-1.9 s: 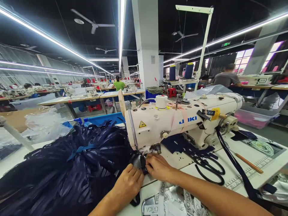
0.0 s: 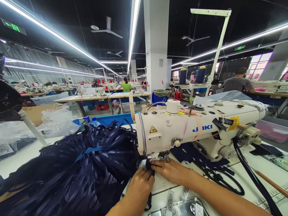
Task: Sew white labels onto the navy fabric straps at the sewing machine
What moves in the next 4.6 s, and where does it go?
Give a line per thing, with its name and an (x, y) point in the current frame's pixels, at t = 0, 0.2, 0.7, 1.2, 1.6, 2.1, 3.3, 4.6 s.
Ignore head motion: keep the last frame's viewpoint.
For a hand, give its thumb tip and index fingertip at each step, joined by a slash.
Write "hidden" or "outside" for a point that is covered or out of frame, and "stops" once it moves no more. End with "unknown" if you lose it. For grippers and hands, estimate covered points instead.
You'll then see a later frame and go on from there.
navy strap: (148, 168) (148, 168) (149, 164) (148, 166) (144, 165) (146, 165) (146, 164) (142, 162)
left hand: (146, 179)/(151, 184) (145, 179)/(151, 183) (146, 174)/(152, 177) (141, 180)/(144, 169) (135, 173)/(145, 164) (141, 172)/(148, 174) (135, 182)/(148, 172) (139, 166)/(145, 161)
right hand: (160, 170)/(151, 169) (159, 169)/(151, 167) (157, 166)/(151, 165) (158, 168)/(153, 165) (155, 177)/(151, 173) (157, 172)/(150, 173) (159, 174)/(150, 172) (166, 180)/(160, 174)

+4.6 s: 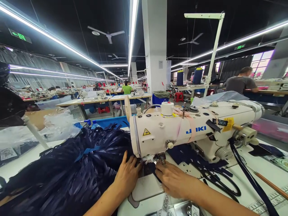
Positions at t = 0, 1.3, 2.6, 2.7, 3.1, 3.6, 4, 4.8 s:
bundle of navy straps: (81, 167) (81, 167) (81, 167) (81, 167) (81, 167) (81, 167) (81, 167) (57, 189)
small navy fabric tab: (150, 168) (147, 168) (156, 166) stops
white label: hidden hidden (173, 180) (167, 186) (160, 208) (158, 214) outside (159, 192)
left hand: (137, 169)/(143, 163) (138, 165)/(143, 161) (155, 188)/(157, 180) (160, 186)/(158, 177) (157, 201)/(156, 200) outside/(156, 211) (153, 214)/(156, 213) (108, 187)/(113, 183)
right hand: (163, 182)/(157, 176) (159, 177)/(153, 175) (178, 180)/(179, 183) (174, 184)/(174, 187) outside/(160, 208) (161, 207)/outside (160, 209)/outside (159, 186)/(165, 186)

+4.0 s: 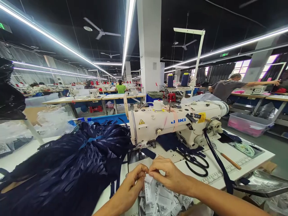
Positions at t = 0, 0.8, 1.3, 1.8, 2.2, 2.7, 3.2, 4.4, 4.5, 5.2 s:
bundle of navy straps: (81, 159) (68, 168) (65, 169) (89, 147) stops
white label: (148, 178) (150, 166) (149, 166) (151, 166) (154, 160) (152, 159) (130, 172) (131, 168) (132, 169) (132, 162)
navy strap: hidden hidden hidden (116, 185) (126, 184) (129, 172) (132, 163) (129, 165) (129, 166) (141, 162)
left hand: (146, 177)/(148, 178) (109, 168)/(113, 165) (101, 168)/(116, 159) (112, 182)/(125, 178) (117, 178)/(123, 181) (130, 167)/(127, 171) (137, 161)/(132, 170) (133, 168)/(131, 173) (131, 169)/(129, 175) (137, 164)/(139, 170)
right hand: (150, 172)/(151, 178) (150, 161)/(155, 163) (151, 161)/(156, 164) (153, 160)/(157, 164) (156, 155)/(160, 160) (155, 152)/(158, 158) (137, 168)/(138, 169) (134, 166)/(136, 166) (135, 166)/(135, 165) (174, 145)/(172, 145)

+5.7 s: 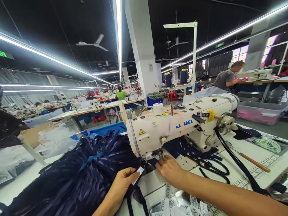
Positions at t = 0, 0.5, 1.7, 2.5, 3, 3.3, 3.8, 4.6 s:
white label: (138, 175) (142, 177) hidden hidden hidden (143, 167) (143, 166) (143, 164)
navy strap: (134, 187) (137, 182) (145, 176) (145, 176) (147, 178) (147, 169) (147, 168) (148, 166)
small navy fabric tab: (153, 162) (158, 164) (146, 168) (147, 169) (147, 168) (148, 165) (148, 164) hidden
left hand: (142, 172)/(140, 177) (143, 176)/(142, 183) (142, 184)/(144, 189) (144, 182)/(146, 189) (142, 192)/(147, 197) (145, 183)/(153, 183) (145, 182)/(153, 180) (146, 175)/(152, 177)
right hand: (162, 170)/(160, 169) (167, 177)/(168, 172) (150, 172)/(150, 177) (154, 182)/(149, 187) (157, 178)/(151, 179) (158, 172)/(151, 172) (158, 168)/(150, 168) (156, 167)/(147, 165)

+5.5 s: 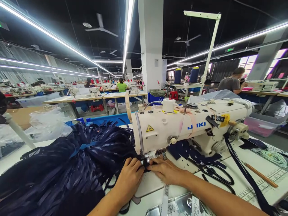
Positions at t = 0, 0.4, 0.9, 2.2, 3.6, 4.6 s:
bundle of navy straps: (74, 165) (74, 165) (74, 165) (74, 165) (74, 165) (79, 160)
navy strap: (142, 163) (144, 163) (144, 163) (141, 162) (141, 161) (136, 162)
small navy fabric tab: (146, 164) (147, 165) (147, 165) (149, 164) (148, 165) (153, 163)
left hand: (143, 171)/(144, 173) (143, 173)/(149, 173) (131, 179)/(147, 172) (139, 167)/(141, 162) (140, 167)/(143, 161) (108, 169)/(115, 161)
right hand: (153, 170)/(145, 171) (155, 172)/(148, 172) (154, 172)/(148, 171) (158, 176)/(157, 171) (162, 176)/(155, 177) (161, 167)/(160, 167)

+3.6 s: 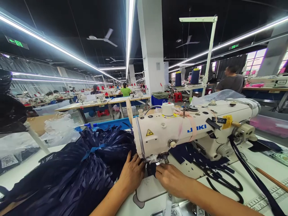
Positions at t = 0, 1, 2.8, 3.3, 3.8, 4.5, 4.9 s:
bundle of navy straps: (86, 166) (85, 164) (59, 199) outside (78, 179) stops
small navy fabric tab: (151, 169) (157, 167) (160, 166) stops
long white label strip: (169, 205) (169, 205) hidden hidden (171, 203) (169, 200) (174, 182)
navy strap: hidden hidden hidden outside outside (146, 198) (112, 207)
left hand: (144, 170)/(147, 164) (113, 172)/(119, 164) unknown
right hand: (165, 180)/(159, 181) (165, 171)/(164, 170) (122, 158)/(126, 152) (134, 203)/(130, 187) (175, 183)/(173, 186) (176, 189)/(170, 187) (189, 176)/(185, 177)

